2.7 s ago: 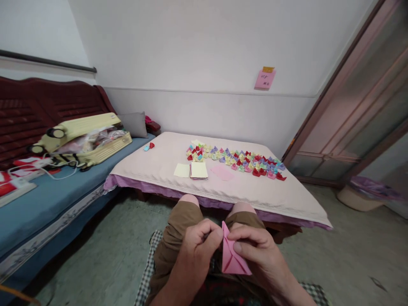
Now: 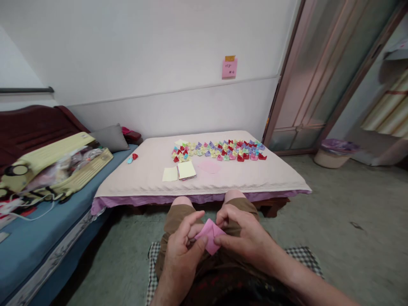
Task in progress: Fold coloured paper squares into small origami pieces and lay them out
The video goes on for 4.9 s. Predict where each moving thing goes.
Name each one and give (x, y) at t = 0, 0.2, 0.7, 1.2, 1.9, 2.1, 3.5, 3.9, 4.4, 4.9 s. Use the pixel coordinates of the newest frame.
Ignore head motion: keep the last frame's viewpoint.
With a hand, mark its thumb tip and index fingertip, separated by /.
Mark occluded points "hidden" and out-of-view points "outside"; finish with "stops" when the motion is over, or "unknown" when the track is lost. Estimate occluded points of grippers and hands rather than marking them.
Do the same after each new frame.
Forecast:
pink origami boat: (210, 235) (211, 234) (209, 240) (207, 241) (211, 228) (210, 228) (207, 223) (210, 225) (208, 224) (211, 220)
left hand: (208, 235)/(205, 213) (207, 234)/(206, 215) (208, 227)/(212, 230) (204, 224)/(208, 230) (207, 230)/(207, 220) (206, 229)/(206, 221) (209, 226)/(207, 227) (207, 225)/(209, 232) (200, 218)/(203, 235) (206, 226)/(207, 235)
right hand: (219, 234)/(219, 229) (218, 233)/(223, 235) (212, 230)/(216, 238) (211, 233)/(213, 231) (217, 223)/(216, 220) (215, 223)/(215, 221) (210, 225)/(214, 233) (209, 225)/(214, 235) (211, 226)/(220, 234) (215, 221)/(212, 208)

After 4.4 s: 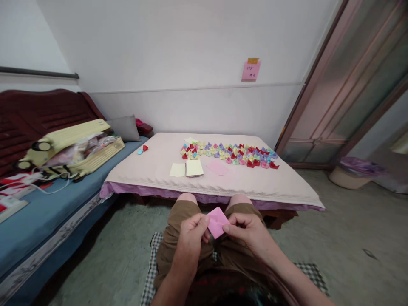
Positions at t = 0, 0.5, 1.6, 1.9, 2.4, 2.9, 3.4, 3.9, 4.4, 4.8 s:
pink origami boat: (217, 222) (220, 219) (212, 212) (217, 217) (216, 227) (219, 227) (219, 228) (217, 228) (219, 232) (224, 226)
left hand: (210, 215)/(211, 232) (215, 224)/(215, 232) (211, 220)/(212, 223) (220, 226)/(217, 219) (212, 221)/(213, 217) (214, 231)/(214, 231) (215, 231)/(219, 241) (221, 232)/(217, 222) (215, 224)/(223, 232) (223, 231)/(228, 234)
right hand: (221, 225)/(229, 234) (225, 221)/(223, 207) (226, 210)/(222, 206) (223, 214)/(223, 216) (221, 221)/(219, 222) (229, 232)/(222, 236) (228, 226)/(224, 232) (227, 228)/(223, 236) (226, 229)/(226, 241) (229, 228)/(227, 233)

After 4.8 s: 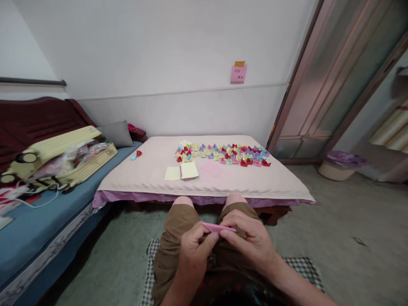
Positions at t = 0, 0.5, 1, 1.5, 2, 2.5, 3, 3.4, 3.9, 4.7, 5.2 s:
pink origami boat: (217, 228) (214, 226) (216, 227) (217, 228) (216, 233) (216, 226) (214, 225) (213, 223) (205, 221) (209, 220) (210, 229)
left hand: (217, 232)/(223, 235) (211, 228)/(217, 230) (214, 231)/(219, 233) (215, 230)/(216, 244) (215, 228)/(215, 232) (218, 237)/(211, 219) (211, 233)/(215, 227) (206, 227)/(213, 225) (197, 220)/(202, 224) (200, 219)/(205, 225) (207, 230)/(204, 218)
right hand: (222, 229)/(221, 234) (224, 232)/(224, 228) (223, 230)/(221, 228) (222, 229)/(222, 236) (219, 230)/(222, 238) (219, 222)/(216, 220) (217, 221)/(215, 221) (215, 218)/(214, 219) (208, 227)/(208, 230) (211, 223)/(211, 226) (214, 227)/(214, 232)

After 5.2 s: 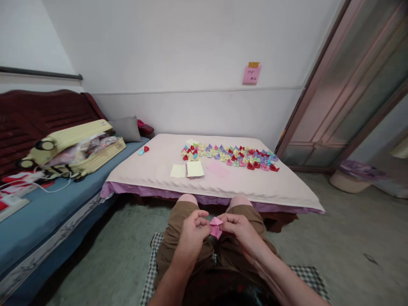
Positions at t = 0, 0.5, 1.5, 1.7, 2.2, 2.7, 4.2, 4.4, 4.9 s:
pink origami boat: (216, 227) (216, 235) (214, 235) (217, 231) (217, 233) (216, 231) (212, 226) (213, 228) (213, 230)
left hand: (212, 227)/(210, 216) (211, 227)/(209, 215) (209, 226)/(211, 212) (212, 229)/(211, 212) (211, 230)/(211, 213) (210, 229)/(209, 211) (209, 220)/(204, 207) (209, 223)/(206, 207) (209, 225)/(207, 209)
right hand: (220, 226)/(220, 230) (218, 229)/(223, 234) (216, 225)/(214, 235) (219, 221)/(217, 230) (220, 231)/(217, 233) (223, 229)/(221, 233) (216, 223)/(210, 210) stops

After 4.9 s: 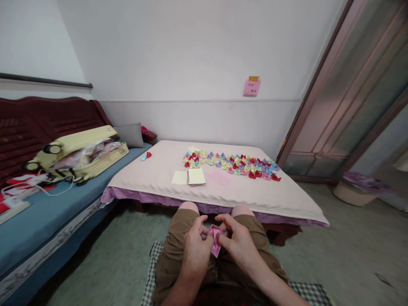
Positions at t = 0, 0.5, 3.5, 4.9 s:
pink origami boat: (215, 239) (218, 238) (276, 170) (276, 170)
left hand: (210, 234)/(209, 217) (214, 238)/(215, 222) (211, 208)/(211, 209) (216, 213)/(213, 207)
right hand: (220, 234)/(214, 221) (223, 229)/(218, 219) (238, 194)/(237, 188) (224, 184)/(223, 181)

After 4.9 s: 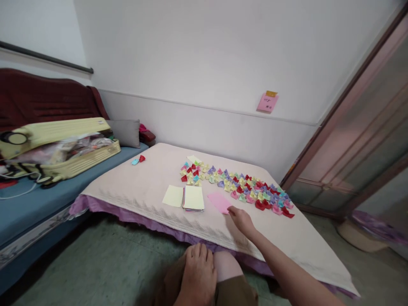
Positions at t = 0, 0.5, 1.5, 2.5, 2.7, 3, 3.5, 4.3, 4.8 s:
pink paper sheet: (220, 202) (218, 199) outside (203, 252) (204, 249) (205, 249) (209, 263) (214, 291) (211, 298)
left hand: (216, 265)/(212, 251) (213, 258)/(210, 250) outside/(218, 305) (198, 231)/(198, 230) (199, 228)/(198, 227) (200, 231)/(201, 234) (199, 250)/(202, 251) (204, 305)/(218, 288) outside/(214, 286)
right hand: (227, 214)/(226, 209) (223, 207)/(223, 204) outside (208, 240)/(202, 236) (209, 236)/(204, 235) (211, 232)/(215, 246) (221, 252)/(216, 260) (204, 291)/(204, 276) (212, 291)/(207, 287)

